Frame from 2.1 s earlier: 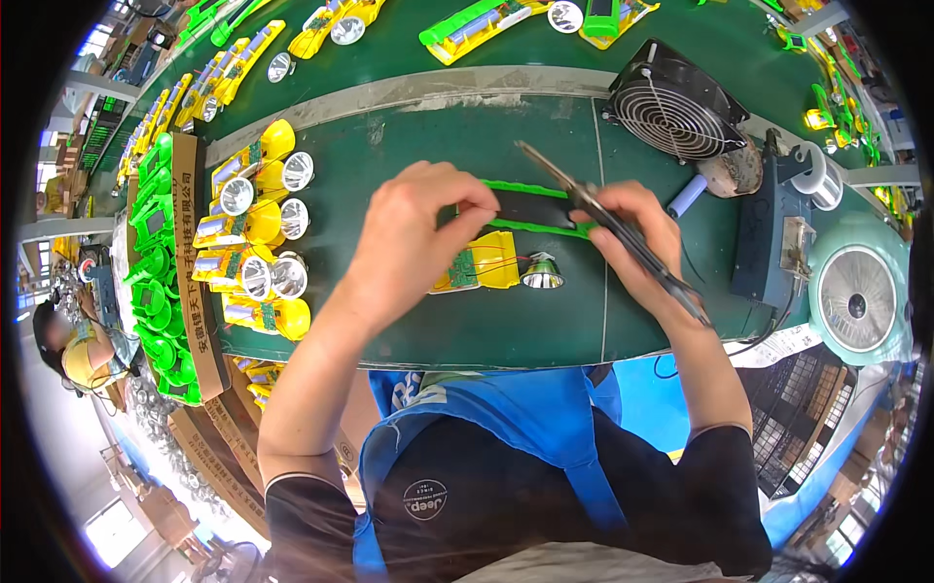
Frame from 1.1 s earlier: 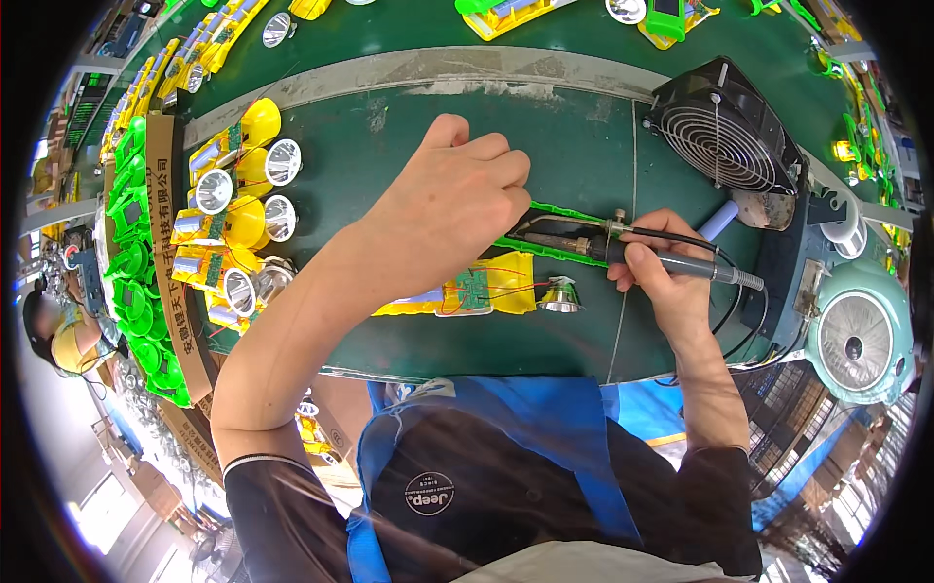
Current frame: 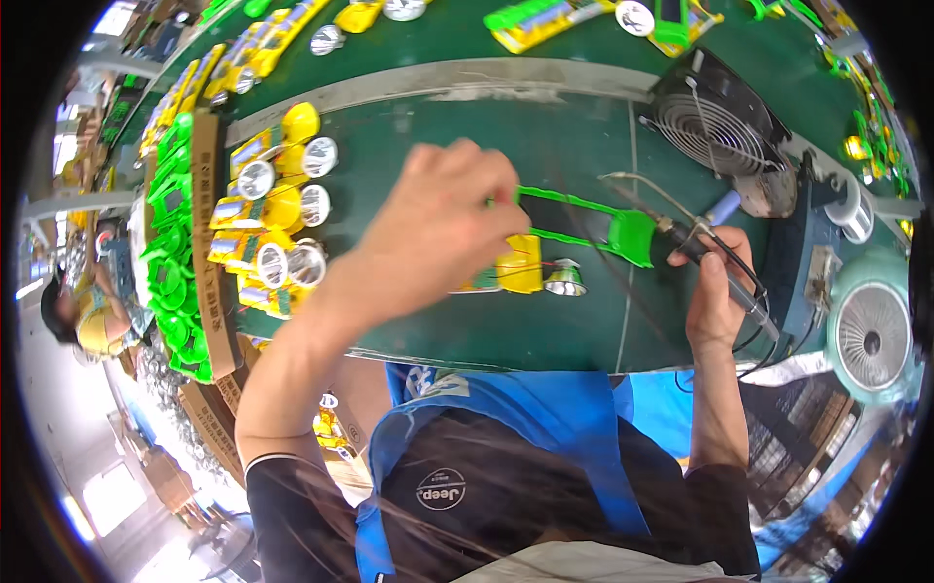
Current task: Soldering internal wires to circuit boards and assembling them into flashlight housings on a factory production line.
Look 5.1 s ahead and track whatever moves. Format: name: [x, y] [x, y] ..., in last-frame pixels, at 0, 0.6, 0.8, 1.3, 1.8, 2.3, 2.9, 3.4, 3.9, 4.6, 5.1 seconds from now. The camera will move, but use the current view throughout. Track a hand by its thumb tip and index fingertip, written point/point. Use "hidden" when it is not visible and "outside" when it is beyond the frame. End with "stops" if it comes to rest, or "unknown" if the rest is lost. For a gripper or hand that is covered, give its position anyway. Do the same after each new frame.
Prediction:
soldering iron: [693, 251] [653, 215] [704, 244] [680, 249] [703, 256] [660, 269] [695, 283] [655, 289] [655, 301] [705, 281] [703, 274]
green flashlight housing half: [569, 222] [534, 229] [545, 234] [540, 236] [542, 236] [538, 233] [537, 226] [537, 226] [537, 226] [553, 237] [464, 92]
yellow flashlight half with circuit board: [474, 268] [474, 268] [474, 268] [474, 268] [474, 268] [474, 268] [474, 268] [519, 292] [517, 289] [510, 279] [507, 114]
left hand: [502, 244]/[505, 237] [549, 245]/[553, 242] [551, 243]/[553, 241] [542, 245]/[545, 241] [542, 248]/[542, 243] [544, 244]/[543, 241] [479, 296]/[497, 284] [505, 286]/[507, 288] [505, 283]/[509, 287] [497, 219]/[508, 195] [447, 172]/[413, 136]
right hand: [707, 260]/[701, 237] [669, 223]/[654, 201] [712, 235]/[695, 225] [663, 239]/[660, 230] [714, 259]/[707, 238] [653, 278]/[651, 243] [701, 277]/[687, 261] [641, 280]/[640, 272] [643, 296]/[645, 283] [724, 284]/[704, 264] [727, 277]/[707, 265]

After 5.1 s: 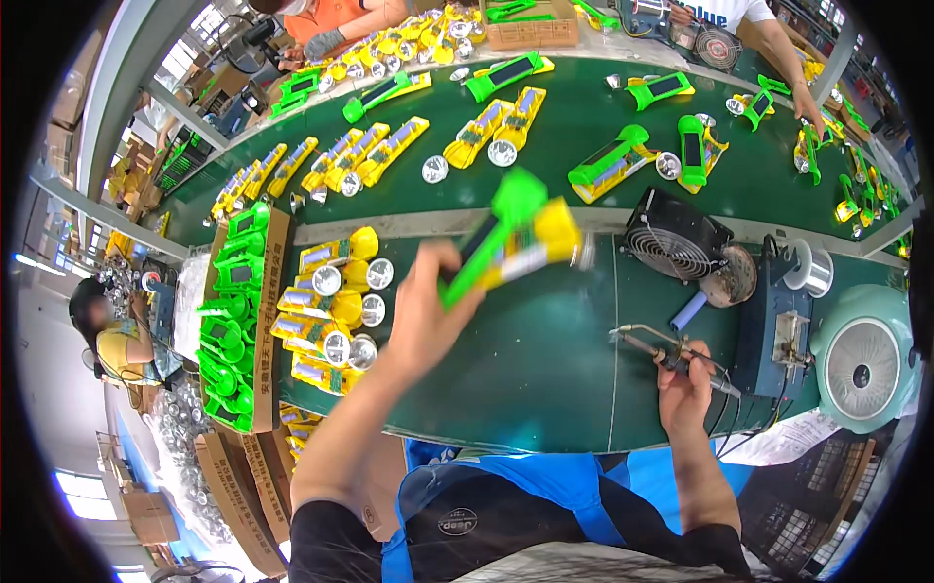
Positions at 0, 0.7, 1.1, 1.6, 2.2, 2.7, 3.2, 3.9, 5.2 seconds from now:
soldering iron: [679, 363] [672, 378] [682, 348] [706, 326] [728, 320] [715, 323] [709, 336] [706, 360] [602, 343]
green flashlight housing half: [489, 238] [608, 117] stops
yellow flashlight half with circuit board: [518, 254] [611, 129] stops
yellow flashlight half with circuit board: [476, 133] [475, 139] [456, 152] [337, 256] stops
yellow flashlight half with circuit board: [518, 121] [518, 121] [518, 121] [518, 121] [518, 121] [518, 121] [518, 121] [518, 121] [565, 124]
green flashlight housing half: hidden hidden hidden hidden hidden [272, 256] [251, 259] [528, 309] [531, 346]
green flashlight housing half: hidden hidden hidden hidden hidden [255, 241] [244, 247] [528, 280] [535, 280]
green flashlight housing half: hidden hidden hidden hidden hidden [259, 228] [250, 235] [517, 261] [523, 248]
green flashlight housing half: hidden hidden hidden hidden hidden [262, 218] [257, 227] [527, 239] [542, 222]
left hand: [475, 295]/[452, 267] [487, 135]/[486, 110] [469, 145]/[458, 118] [306, 264]/[291, 252] [250, 286]/[259, 221] [261, 264]/[254, 215] [238, 271]/[232, 235] [532, 312]/[548, 225] [582, 139]/[576, 120]
right hand: [698, 360]/[683, 355] [697, 373]/[677, 371] [711, 356]/[695, 344] [721, 341]/[706, 330] [740, 337]/[727, 328] [734, 345]/[722, 331] [724, 336]/[706, 331] [728, 362]/[711, 353] [600, 360]/[603, 339]

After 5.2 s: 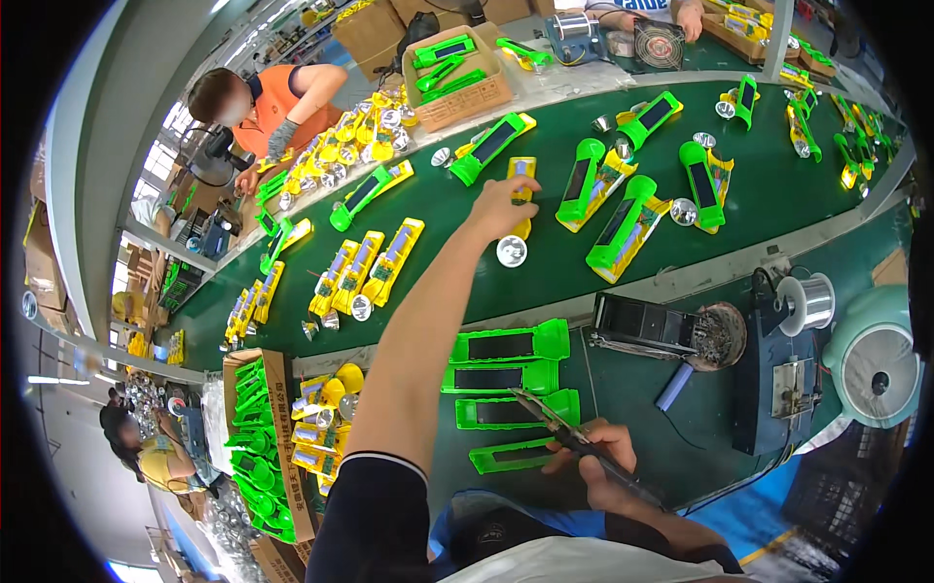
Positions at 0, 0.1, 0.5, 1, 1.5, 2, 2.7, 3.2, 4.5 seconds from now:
soldering iron: [584, 445] [583, 447] [562, 419] [686, 480] [628, 475] [624, 477] [620, 481] [638, 469] [622, 440]
yellow flashlight half with circuit board: [520, 197] [491, 198] [425, 467] [517, 463] [518, 462] [517, 463] [519, 463] [519, 462] [497, 490]
green flashlight housing half: [518, 455] [517, 454] [508, 424] [521, 421] stops
left hand: [540, 210]/[530, 188] [514, 206]/[504, 185] [440, 500]/[402, 435] [505, 480]/[508, 452] [522, 464]/[520, 459] [519, 473]/[518, 471] [518, 476]/[520, 469] [516, 476]/[518, 467] [499, 462]/[500, 462]
right hand: [582, 463]/[586, 438] [580, 466]/[583, 439] [554, 425]/[557, 404] [687, 498]/[694, 466] [625, 477]/[630, 464] [620, 481]/[627, 466] [615, 483]/[621, 473] [638, 479]/[649, 454] [617, 436]/[617, 428]

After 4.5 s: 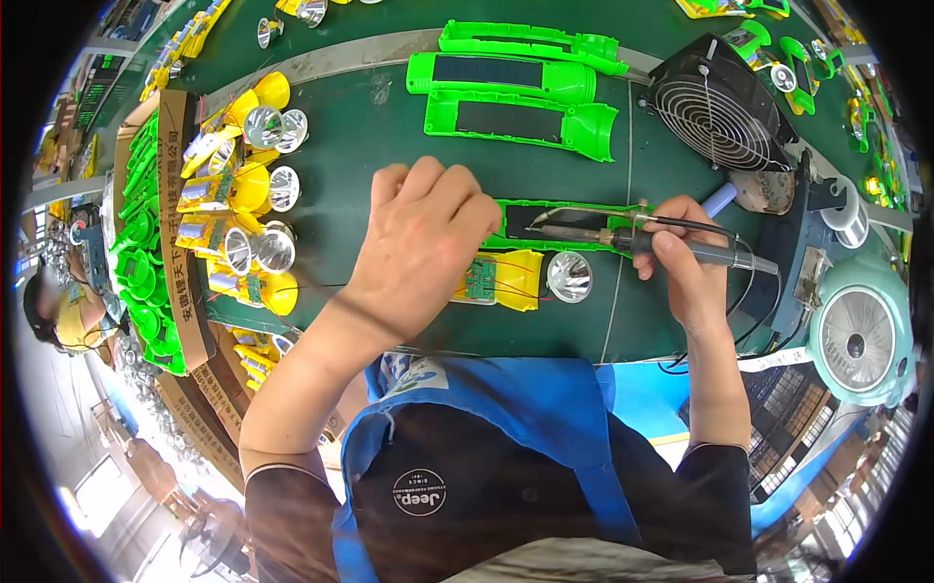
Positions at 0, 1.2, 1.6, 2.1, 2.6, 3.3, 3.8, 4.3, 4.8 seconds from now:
soldering iron: [654, 243] [660, 244] [676, 246] [683, 199] [676, 239] [658, 253] [663, 249] [658, 259] [675, 278]
green flashlight housing half: [562, 226] [562, 226] [562, 226] [562, 226] [510, 236] [510, 235] [510, 234] [511, 233] [506, 220]
left hand: [475, 231]/[480, 229] [484, 223]/[492, 218] [483, 221]/[492, 221] [505, 267]/[518, 263] [506, 246]/[517, 239] [511, 244]/[517, 240] [512, 243]/[516, 244] [516, 247]/[524, 240] [447, 296]/[471, 278]
right hand: [655, 234]/[646, 226] [653, 236]/[650, 224] [682, 247]/[678, 226] [702, 205]/[688, 178] [698, 236]/[675, 222] [643, 240]/[643, 232] [669, 278]/[670, 238] [679, 279]/[672, 248] [687, 279]/[680, 255]

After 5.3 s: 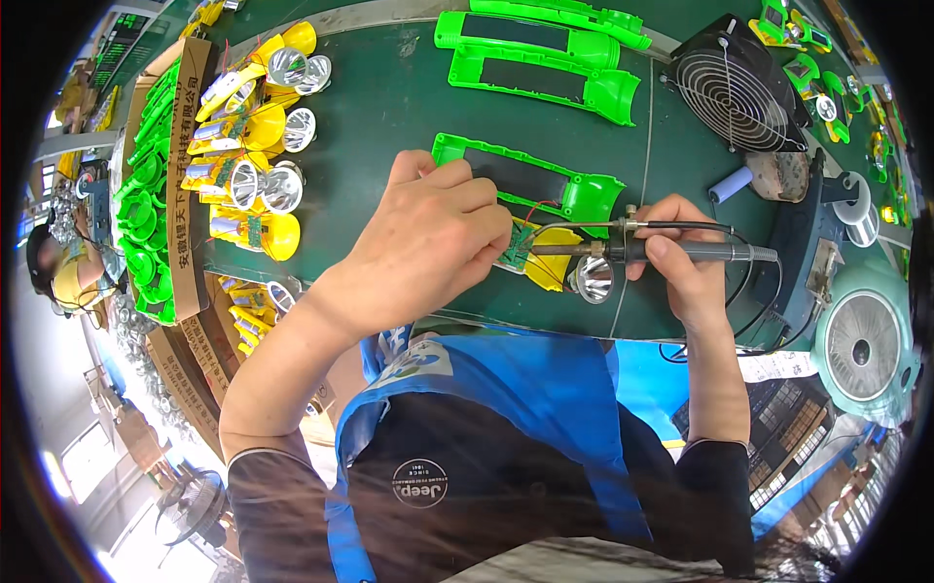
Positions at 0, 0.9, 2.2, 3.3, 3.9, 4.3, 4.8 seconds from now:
soldering iron: [652, 251] [664, 255] [677, 226] [594, 133] [699, 278] [663, 263] [658, 268]
yellow flashlight half with circuit board: [499, 243] [502, 245] outside [707, 5] stops
yellow flashlight half with circuit board: hidden hidden outside [404, 176] [529, 194] [523, 195] [519, 196]
green flashlight housing half: [522, 179] [522, 179] outside outside stops
green flashlight housing half: [540, 82] [540, 82] [540, 82] [520, 108] [530, 106] stops
left hand: [488, 246]/[485, 246] [482, 243]/[488, 244] outside [395, 218]/[387, 133] [513, 243]/[532, 236] [519, 208]/[520, 199] [522, 206]/[525, 194]
right hand: [646, 235]/[640, 229] [671, 247]/[662, 234] [645, 239]/[668, 218] [566, 129]/[572, 104] [718, 284]/[704, 261] [660, 255]/[661, 242] [649, 263]/[656, 252]

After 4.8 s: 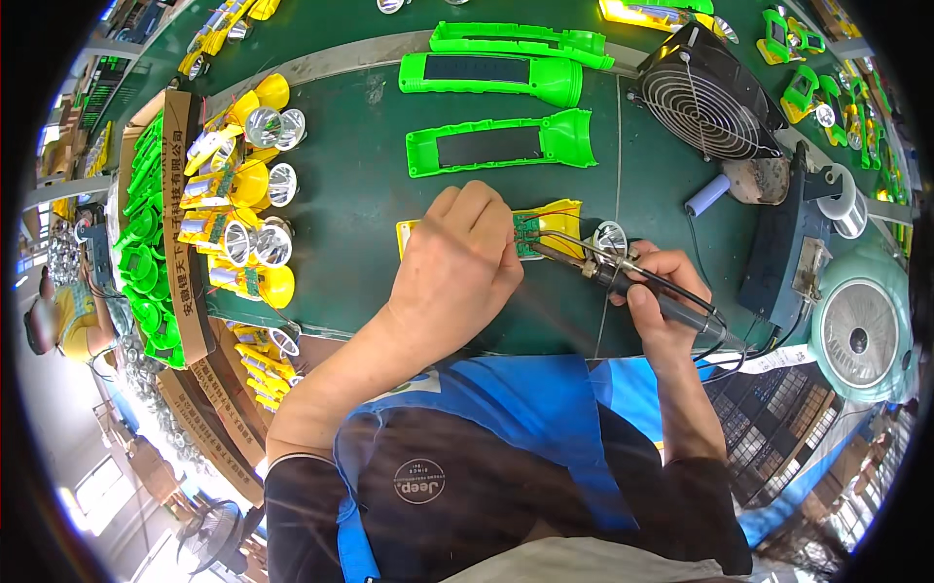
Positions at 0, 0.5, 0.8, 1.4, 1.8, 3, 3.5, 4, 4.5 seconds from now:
soldering iron: [636, 289] [649, 278] [661, 244] [672, 197] [598, 188] [622, 226] [649, 233] [675, 224] [677, 214]
yellow flashlight half with circuit board: [493, 235] [494, 234] [494, 235] [463, 256] [451, 262] stops
green flashlight housing half: [496, 144] [496, 144] [496, 144] [496, 144] [503, 168] [543, 208] stops
left hand: [498, 242]/[499, 232] [495, 244]/[495, 235] [501, 245]/[500, 232] [488, 270]/[491, 253] [514, 249]/[521, 236] [459, 204]/[470, 197] [463, 194]/[467, 197] [474, 213]/[483, 206] [495, 244]/[498, 238]
right hand: [626, 286]/[634, 272] [647, 275]/[652, 256] [655, 258]/[673, 225] [648, 201]/[664, 162] [557, 187]/[570, 154] [602, 212]/[604, 206] [648, 228]/[646, 213] [676, 221]/[675, 200] [677, 209]/[675, 189]

